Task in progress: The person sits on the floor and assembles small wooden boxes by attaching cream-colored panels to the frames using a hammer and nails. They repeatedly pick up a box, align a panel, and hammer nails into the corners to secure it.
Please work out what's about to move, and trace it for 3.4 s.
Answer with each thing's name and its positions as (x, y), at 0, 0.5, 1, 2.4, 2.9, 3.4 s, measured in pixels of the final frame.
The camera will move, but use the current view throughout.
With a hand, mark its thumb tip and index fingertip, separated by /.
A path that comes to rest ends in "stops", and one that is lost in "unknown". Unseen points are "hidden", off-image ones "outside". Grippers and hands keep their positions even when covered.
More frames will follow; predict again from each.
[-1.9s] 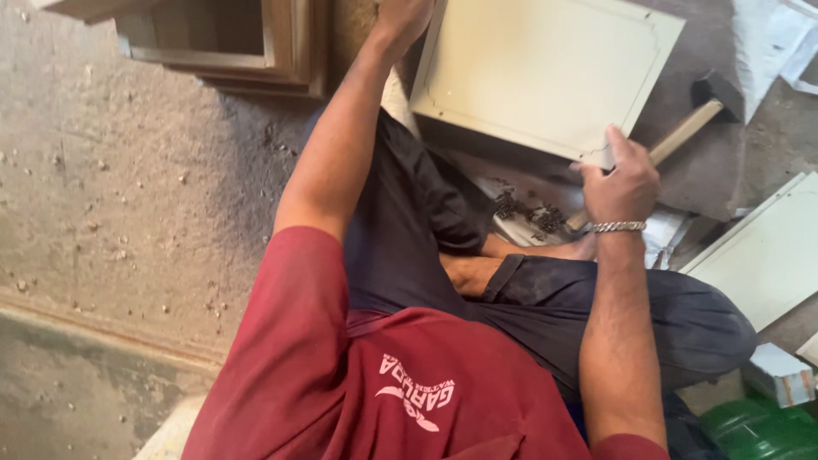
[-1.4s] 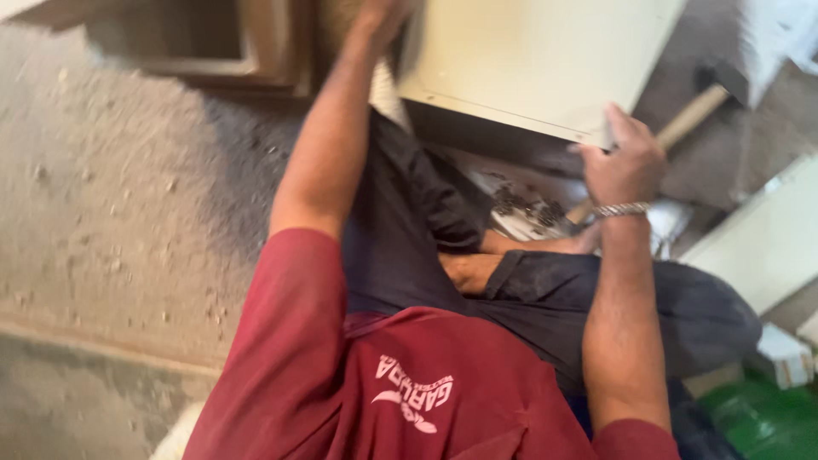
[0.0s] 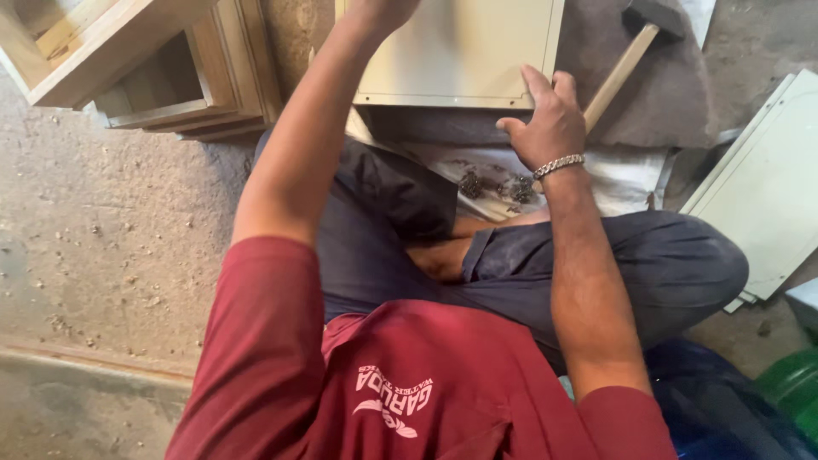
wooden-handled hammer: (617, 74) (617, 74) (617, 74) (617, 74) (613, 86) (612, 48)
right hand: (501, 126)/(529, 65) (507, 117)/(528, 68) (542, 118)/(578, 61) (575, 96)/(594, 62) (563, 133)/(614, 100) (566, 101)/(592, 70)

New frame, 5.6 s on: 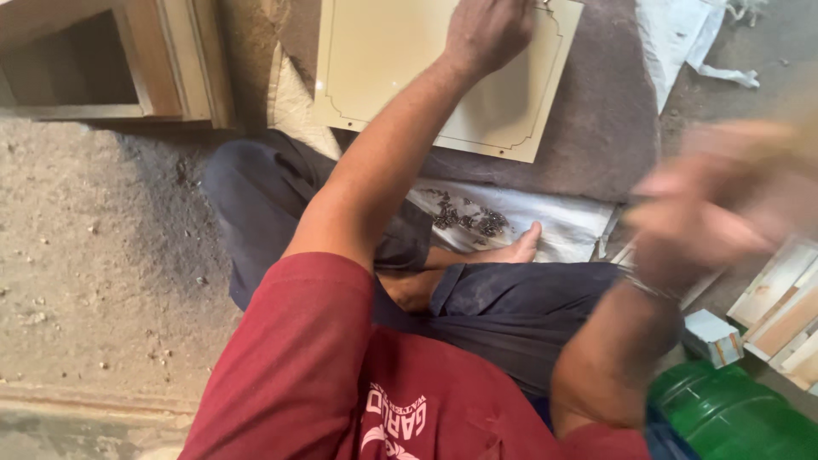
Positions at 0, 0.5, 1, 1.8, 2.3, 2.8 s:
wooden-handled hammer: (767, 147) (623, 75) (588, 144) (578, 151) (579, 151) (582, 142)
right hand: (629, 161)/(722, 111) (566, 153)/(629, 116) (554, 174)/(596, 138) (545, 171)/(591, 148) (545, 168)/(589, 141) (547, 161)/(593, 134)

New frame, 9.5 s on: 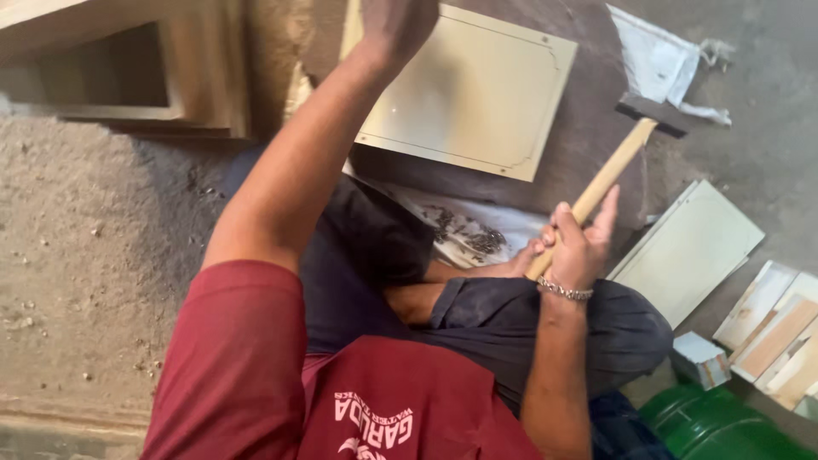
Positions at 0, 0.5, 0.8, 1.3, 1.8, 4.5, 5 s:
wooden box with cream panel: (454, 89) (454, 89) (454, 89) (454, 89) (454, 89) (477, 97) (465, 96)
wooden-handled hammer: (606, 179) (587, 155) (591, 156) (577, 182) (557, 158) (556, 205) (593, 196)
right hand: (565, 207)/(616, 181) (567, 177)/(587, 157) (574, 175)/(593, 155) (559, 191)/(575, 167) (525, 176)/(541, 169) (520, 223)/(557, 203) (553, 220)/(597, 201)

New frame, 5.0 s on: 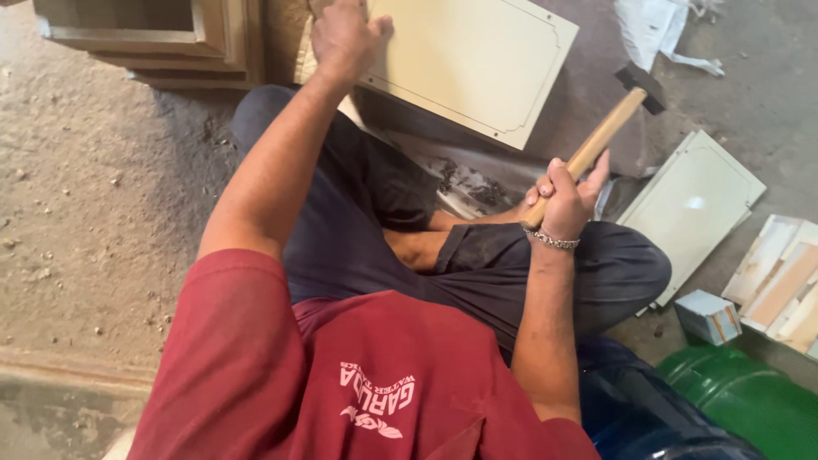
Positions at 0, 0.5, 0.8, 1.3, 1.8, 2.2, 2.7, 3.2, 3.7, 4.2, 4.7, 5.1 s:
wooden-handled hammer: (597, 141) (562, 133) (577, 141) (583, 141) (594, 133) (598, 124) (597, 122) (658, 48) (595, 60) (590, 61) (592, 66) (784, 181)
small metal nail: hidden hidden hidden hidden hidden outside outside outside (568, 4) (566, 10) (567, 12) (561, 6)
left hand: (391, 22)/(362, 14) (384, 16)/(354, 13) (445, 138)/(443, 138) (460, 180)/(457, 179) (514, 109)/(521, 97) outside (563, 1)/outside (563, 2)/outside (558, 7)/outside (558, 10)/outside (553, 11)/outside (543, 5)/outside
right hand: (557, 168)/(602, 147) (532, 164)/(570, 131) (553, 155)/(585, 134) (553, 155)/(587, 136) (562, 146)/(596, 131) (566, 137)/(597, 123) (581, 135)/(590, 122) (590, 122)/(657, 86) (562, 129)/(602, 82) (562, 127)/(599, 81) (562, 131)/(603, 85) (647, 125)/(649, 114)

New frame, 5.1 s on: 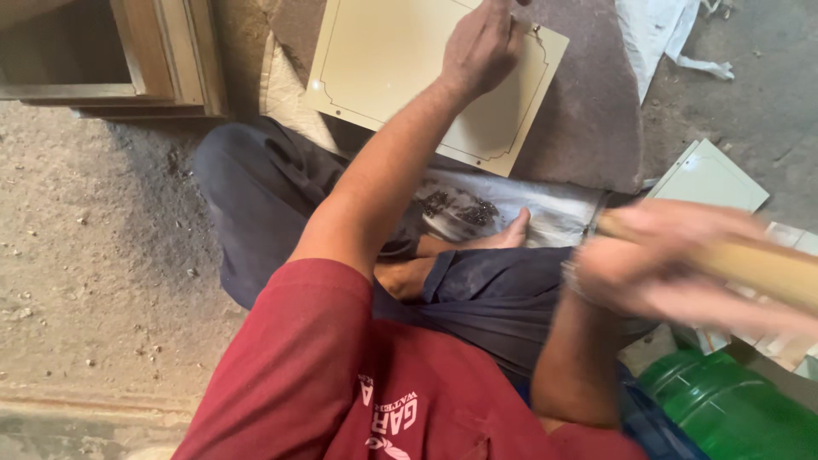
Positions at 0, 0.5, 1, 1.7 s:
wooden-handled hammer: (754, 262) (538, 99) (550, 95) (567, 160)
left hand: (514, 27)/(512, 3) (514, 27)/(511, 7) (513, 26)/(508, 6) (468, 236)/(481, 219)
right hand: (617, 182)/(618, 174) (530, 164)/(564, 121) (522, 168)/(557, 119) (542, 178)/(568, 152)

